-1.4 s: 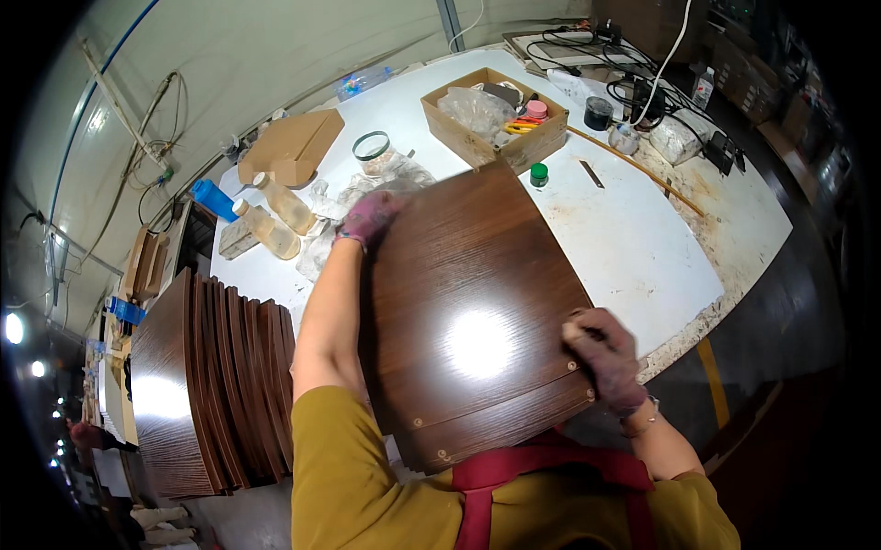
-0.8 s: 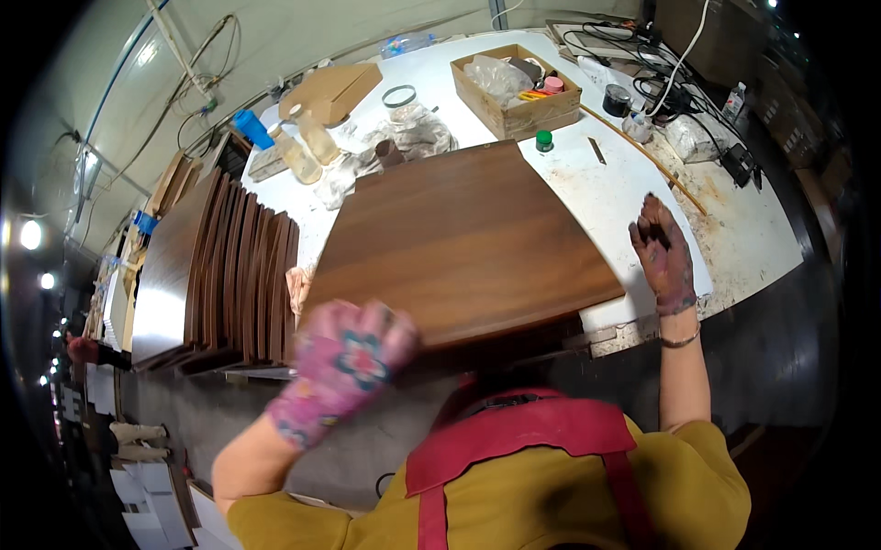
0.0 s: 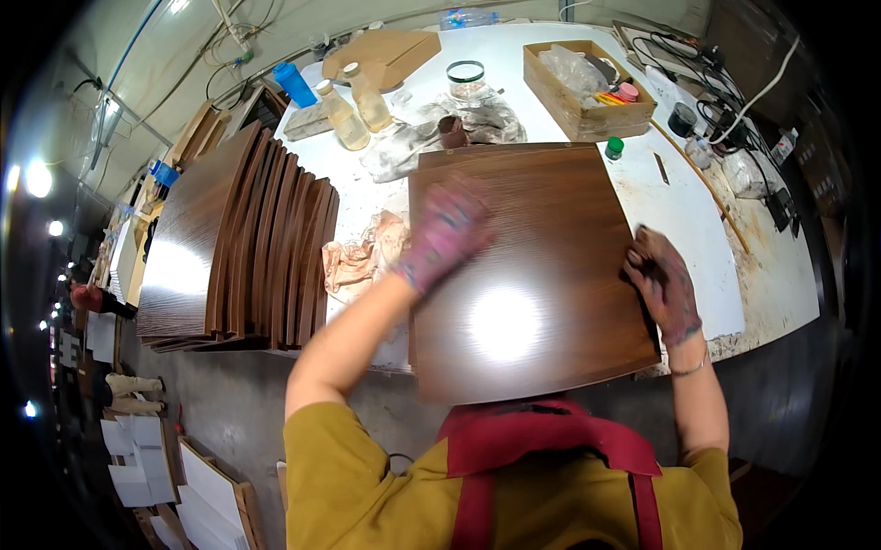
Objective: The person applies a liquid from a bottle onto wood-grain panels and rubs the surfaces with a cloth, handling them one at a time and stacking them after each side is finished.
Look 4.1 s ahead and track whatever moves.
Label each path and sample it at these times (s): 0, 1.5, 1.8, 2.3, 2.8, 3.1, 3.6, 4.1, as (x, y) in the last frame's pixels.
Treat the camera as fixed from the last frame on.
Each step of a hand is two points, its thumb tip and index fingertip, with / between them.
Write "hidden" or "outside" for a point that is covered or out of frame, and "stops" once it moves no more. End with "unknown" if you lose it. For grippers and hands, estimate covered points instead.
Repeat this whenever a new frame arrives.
small folded sandpaper piece: (641, 236) (594, 135) (585, 142) (585, 151) (634, 273) (655, 362) (621, 371) (576, 373)
left hand: (480, 229)/(474, 192) (512, 244)/(510, 205) (507, 240)/(507, 204) (502, 239)/(504, 206) (498, 230)/(500, 198) (498, 222)/(497, 191) (502, 213)/(500, 185) (507, 212)/(503, 183)
right hand: (646, 250)/(634, 240) (596, 144)/(597, 144) (585, 141)/(588, 142) (585, 153)/(589, 155) (635, 280)/(636, 278) (654, 371)/(659, 365) (620, 380)/(626, 371) (572, 383)/(577, 376)

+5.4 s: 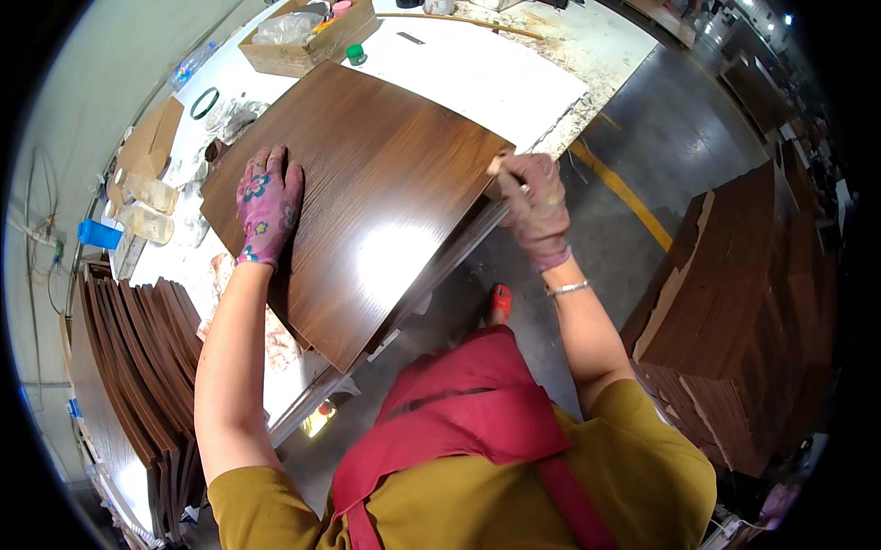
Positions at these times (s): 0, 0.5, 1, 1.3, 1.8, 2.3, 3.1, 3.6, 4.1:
dark wood-grain panel: (347, 195) (347, 195) (347, 195) (347, 195) (347, 195) (347, 195) (326, 188) (309, 173) (106, 417)
small folded sandpaper piece: (496, 165) (524, 98) (288, 216) hidden hidden hidden (410, 96) hidden hidden
left hand: (294, 166)/(279, 148) (293, 176)/(279, 159) (445, 238)/(416, 190) (447, 236)/(418, 196) (456, 235)/(416, 189) (454, 233)/(414, 189) (313, 367)/(322, 358) (285, 309)/(283, 295) (146, 535)/(145, 517)
right hand: (501, 175)/(500, 164) (537, 96)/(516, 96) (293, 209)/(286, 212) (320, 358)/(308, 356) (285, 310)/(281, 307) (194, 190)/(199, 189) (416, 92)/(408, 96) (428, 71)/(410, 70) (93, 268)/(92, 268)

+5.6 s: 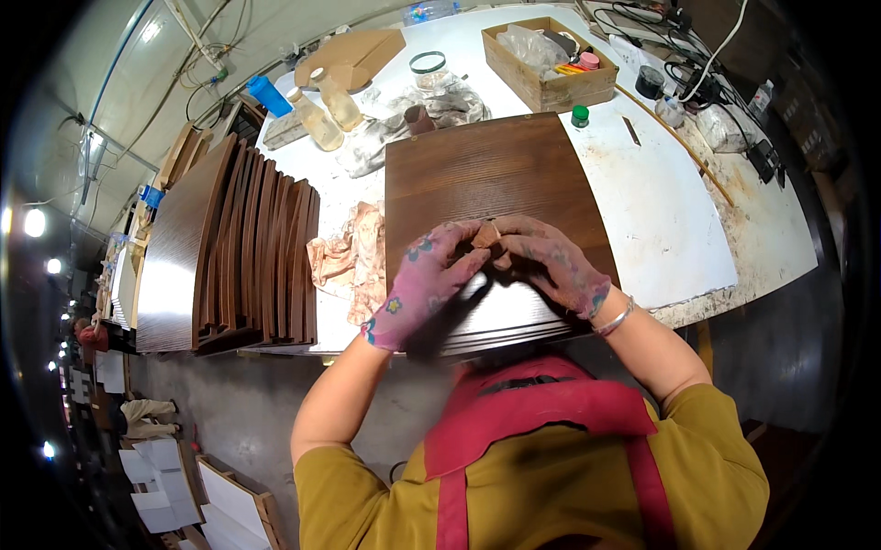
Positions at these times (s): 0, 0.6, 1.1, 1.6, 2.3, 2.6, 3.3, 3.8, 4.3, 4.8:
small folded sandpaper piece: (486, 235) (440, 134) (399, 137) (472, 122) (576, 111) (554, 119) (586, 185) (624, 320) (590, 321) (637, 301)
left hand: (484, 258)/(482, 226) (462, 216)/(455, 184) (467, 219)/(460, 190) (459, 219)/(455, 189) (443, 217)/(443, 186) unknown
right hand: (508, 261)/(494, 244) (439, 138)/(443, 140) (402, 141)/(403, 138) (432, 137)/(430, 132) (572, 115)/(575, 114) (556, 119)/(556, 120) (590, 189)/(585, 188) (629, 333)/(627, 326) (598, 327)/(602, 321) (635, 308)/(637, 304)

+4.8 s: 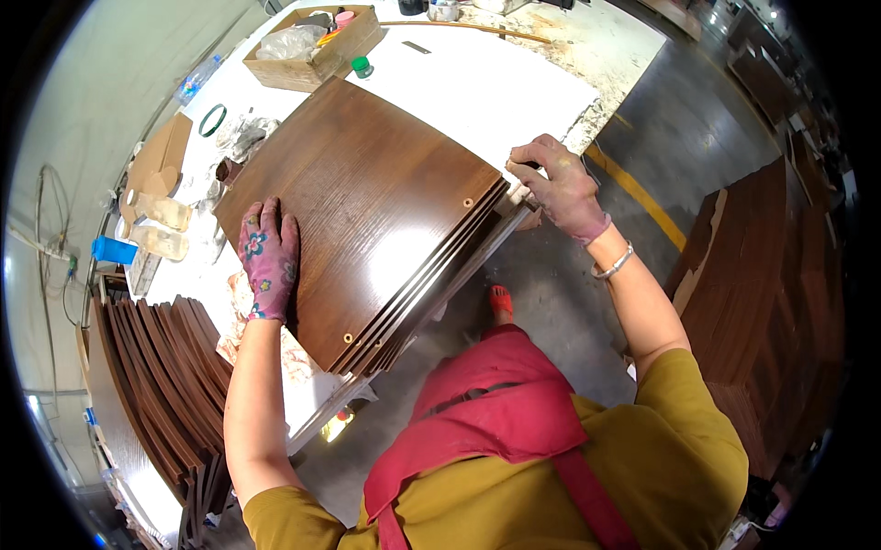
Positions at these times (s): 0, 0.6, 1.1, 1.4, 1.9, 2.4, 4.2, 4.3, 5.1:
small folded sandpaper piece: (511, 162) (512, 160) (404, 279) (381, 269) (334, 248) hidden (427, 183) (427, 182) (410, 187)
stained peach cloth: (240, 323) (240, 323) (240, 323) (240, 323) (240, 323) (240, 323) (240, 323) (240, 323) (288, 174)
left hand: (286, 217)/(269, 199) (286, 216)/(269, 199) (287, 213)/(270, 197) (290, 212)/(272, 196) (333, 222)/(306, 194) (408, 238)/(372, 210) (248, 244)/(223, 229) (245, 261)/(221, 249) (304, 126)/(292, 117)
right hand: (514, 170)/(514, 165) (515, 166)/(516, 158) (413, 289)/(402, 278) (338, 381)/(338, 374) (345, 255)/(335, 244) (308, 341)/(303, 333) (434, 191)/(432, 181) (433, 191)/(431, 181) (415, 197)/(413, 184)

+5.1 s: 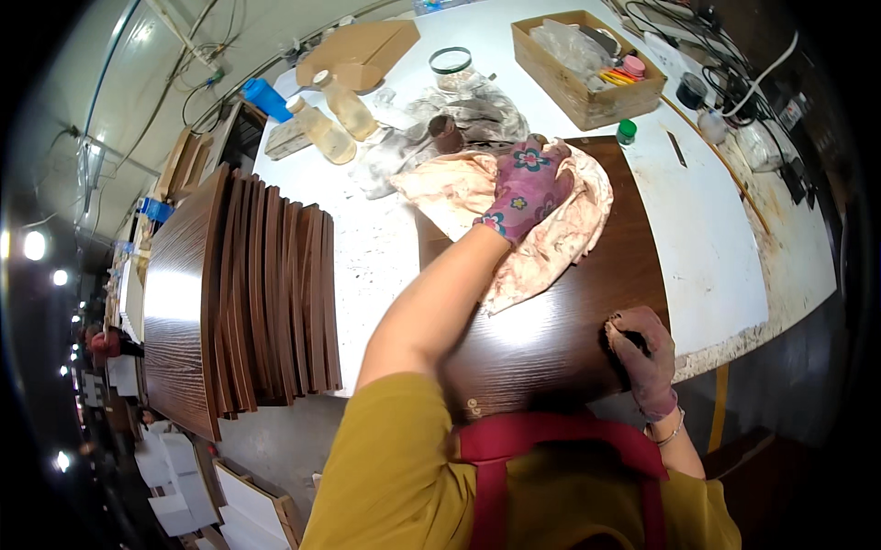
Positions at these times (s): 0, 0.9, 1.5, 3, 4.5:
dark wood-grain panel: (544, 272) (544, 272) (544, 272) (622, 403) (537, 274)
small folded sandpaper piece: (611, 327) (615, 312) (703, 300) (730, 325) (630, 304)
stained peach cloth: (523, 220) (392, 248) (363, 275) stops
left hand: (558, 170)/(549, 147) (385, 198)/(380, 185) (361, 241)/(353, 218) (457, 531)/(481, 491) (409, 209)/(403, 190)
right hand: (608, 338)/(616, 329) (618, 325)/(615, 313) (712, 308)/(703, 284) (736, 330)/(730, 318) (628, 321)/(624, 302)

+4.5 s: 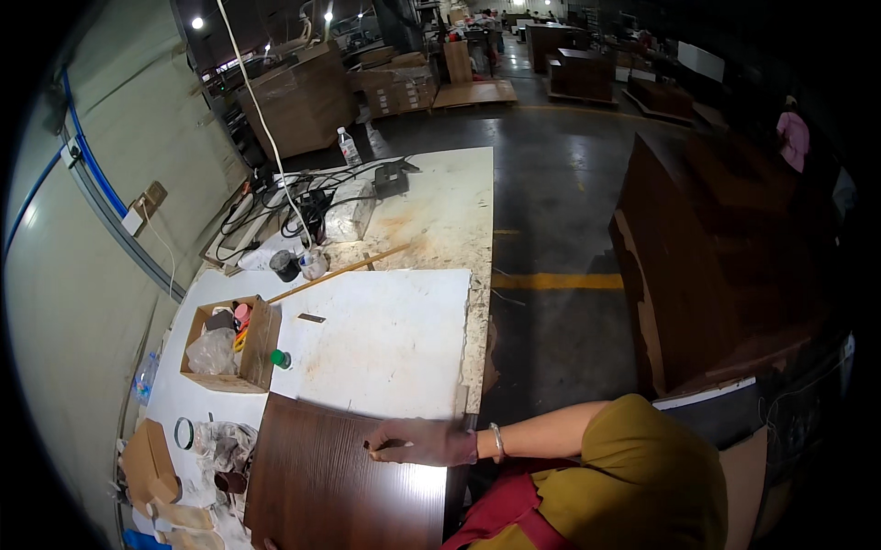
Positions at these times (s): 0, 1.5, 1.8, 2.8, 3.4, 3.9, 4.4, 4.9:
small folded sandpaper piece: (370, 447) hidden (361, 409) hidden hidden (265, 377) (279, 395) (285, 402)
left hand: (265, 539)/(254, 532) (369, 502)/(340, 476) (287, 530)/(254, 521) (317, 476)/(300, 464) (316, 487)/(284, 476) (310, 496)/(282, 482) (308, 500)/(282, 485) (305, 502)/(281, 488)
right hand: (379, 455)/(371, 448) (397, 470)/(370, 471) (369, 409)/(361, 410) (242, 509)/(240, 503) (256, 431)/(256, 427) (267, 383)/(267, 376) (283, 399)/(282, 397) (289, 404)/(290, 403)

